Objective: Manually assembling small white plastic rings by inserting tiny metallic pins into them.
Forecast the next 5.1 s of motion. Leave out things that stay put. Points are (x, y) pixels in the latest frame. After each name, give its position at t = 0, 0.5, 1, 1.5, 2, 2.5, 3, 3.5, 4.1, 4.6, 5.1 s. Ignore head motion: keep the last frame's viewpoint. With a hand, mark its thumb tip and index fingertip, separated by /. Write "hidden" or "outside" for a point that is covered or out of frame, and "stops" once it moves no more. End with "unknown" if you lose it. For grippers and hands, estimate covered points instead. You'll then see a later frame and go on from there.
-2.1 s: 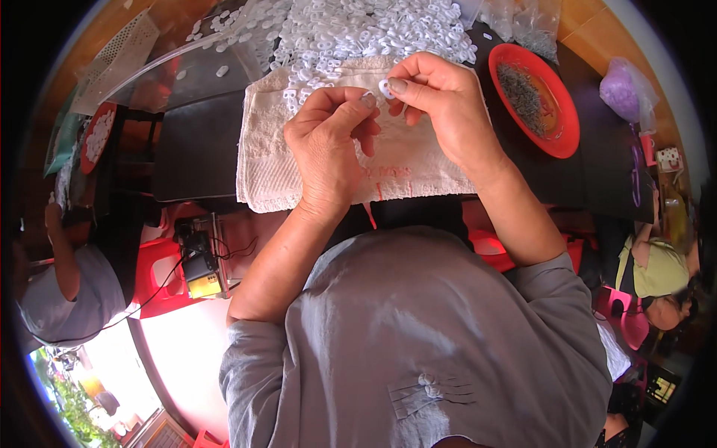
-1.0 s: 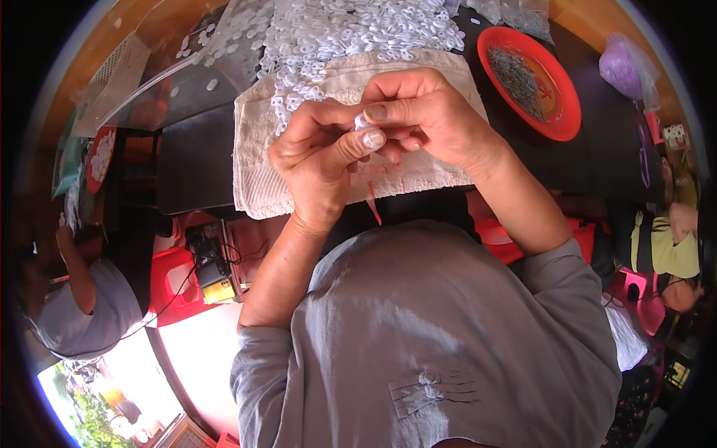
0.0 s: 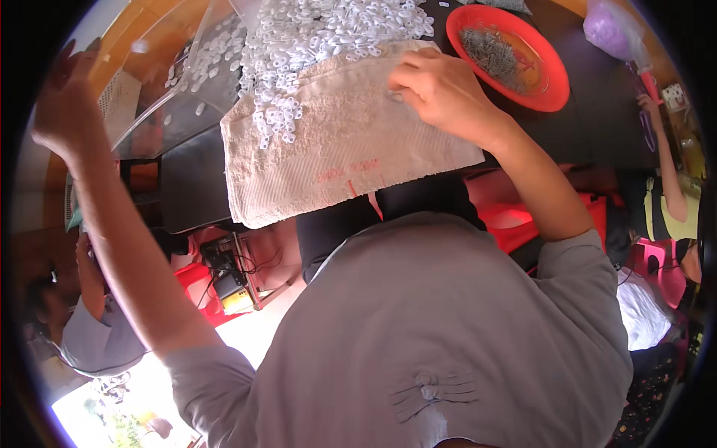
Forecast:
white plastic ring: hidden (292, 136) (303, 125) (315, 112) (330, 99) (335, 100) (338, 103) (335, 106) (334, 101) stops
right hand: (406, 89)/(402, 86) (389, 92)/(391, 87) (340, 96)/(345, 95) (348, 99)/(341, 99) (347, 95)/(332, 92) (354, 92)/(338, 90) (359, 93)/(338, 91) (352, 100)/(329, 97) (346, 93)/(347, 89) (341, 96)/(345, 99) (343, 88)/(346, 83)

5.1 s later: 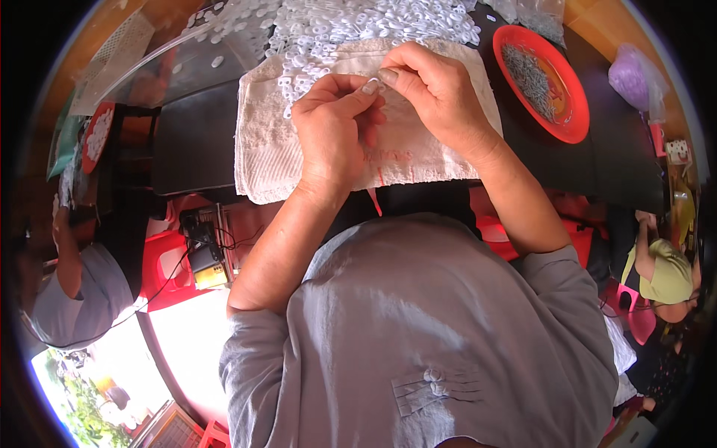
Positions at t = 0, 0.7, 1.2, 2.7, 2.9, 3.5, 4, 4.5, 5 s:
white plastic ring: hidden hidden hidden (401, 38) (377, 48) (394, 69) (394, 77) stops
tiny metal pin: (379, 78) (385, 79) (390, 80) (387, 83) (391, 84) (383, 84) (385, 88) (387, 91) hidden
right hand: (388, 73)/(392, 68) (388, 80)/(391, 85) (381, 28)/(359, 6) (416, 39)/(402, 29) (393, 47)/(379, 41) (401, 67)/(395, 73) (404, 73)/(395, 73) stops

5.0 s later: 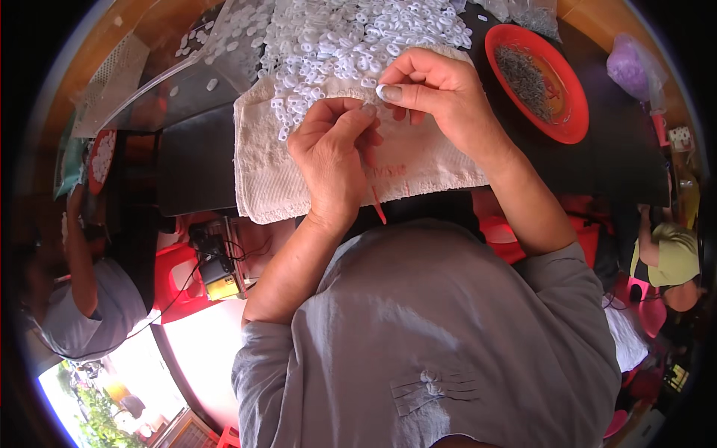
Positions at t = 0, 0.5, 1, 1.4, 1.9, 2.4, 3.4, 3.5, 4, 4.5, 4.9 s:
white plastic ring: (369, 105) (375, 99) (379, 117) (386, 131) (383, 129) (384, 124) hidden hidden hidden hidden hidden
white plastic ring: (383, 92) (383, 90) (381, 105) (385, 122) (382, 126) (385, 118) hidden hidden hidden hidden hidden
left hand: (362, 109)/(363, 109) (374, 103)/(368, 102) (385, 125)/(368, 97) (399, 142)/(383, 116) (412, 140)/(385, 119) (403, 138)/(382, 114) unknown
right hand: (391, 92)/(385, 88) (394, 85)/(388, 94) (386, 96)/(391, 115) (390, 114)/(390, 131) (394, 111)/(396, 133) (393, 92)/(392, 121) (441, 34)/(436, 54) (456, 28)/(451, 49) (428, 49)/(423, 58) (421, 60)/(420, 65) (401, 94)/(394, 82)

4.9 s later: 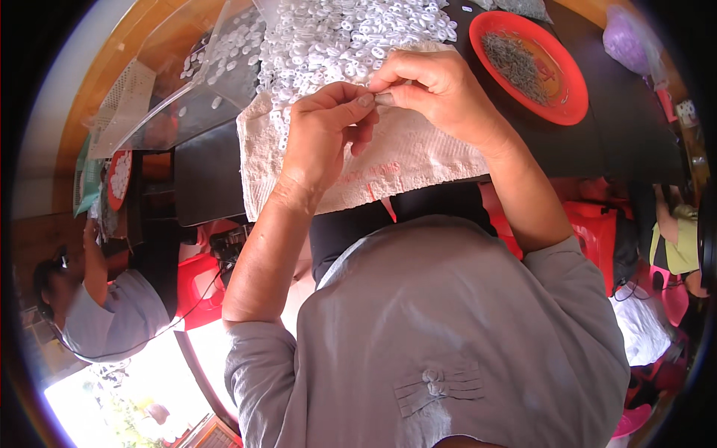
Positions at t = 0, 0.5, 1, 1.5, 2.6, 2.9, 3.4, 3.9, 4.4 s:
white plastic ring: (371, 97) (380, 91) (389, 85) (398, 80) (356, 74) (357, 80) (355, 79) (353, 87) (352, 88)
left hand: (366, 95)/(373, 99) (534, 424)/(549, 394) (615, 438)/(577, 437) (402, 85)/(398, 79) (351, 75)/(356, 74) (351, 83)/(355, 80) (350, 83)/(352, 80) (352, 89)/(352, 86) (351, 90)/(350, 89)
right hand: (387, 95)/(378, 84) (397, 67)/(394, 62) (400, 68)/(399, 63) (442, 30)/(437, 30) (372, 71)/(372, 73) (371, 71)/(371, 73) (372, 73)/(371, 75) (365, 85)/(366, 87) (365, 85)/(360, 89)

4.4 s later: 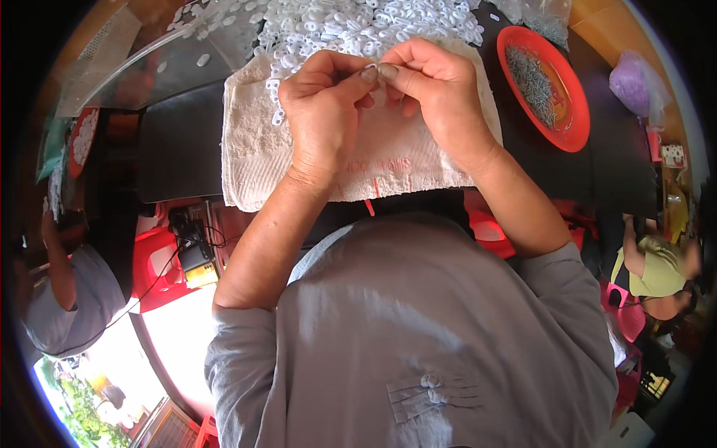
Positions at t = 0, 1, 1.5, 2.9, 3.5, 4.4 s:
white plastic ring: (371, 69) hidden hidden (394, 93) (393, 91) (368, 68)
white plastic ring: hidden hidden hidden hidden (422, 44) (387, 55)
left hand: (369, 71)/(368, 70) (382, 88)/(381, 86) (414, 126)/(419, 119) (393, 91)/(391, 92) (393, 89)/(391, 90) (363, 66)/(362, 71)
right hand: (387, 69)/(379, 72) (400, 57)/(397, 63) (391, 52)/(377, 41) (441, 51)/(438, 50) (442, 59)/(436, 48) (397, 53)/(385, 49)

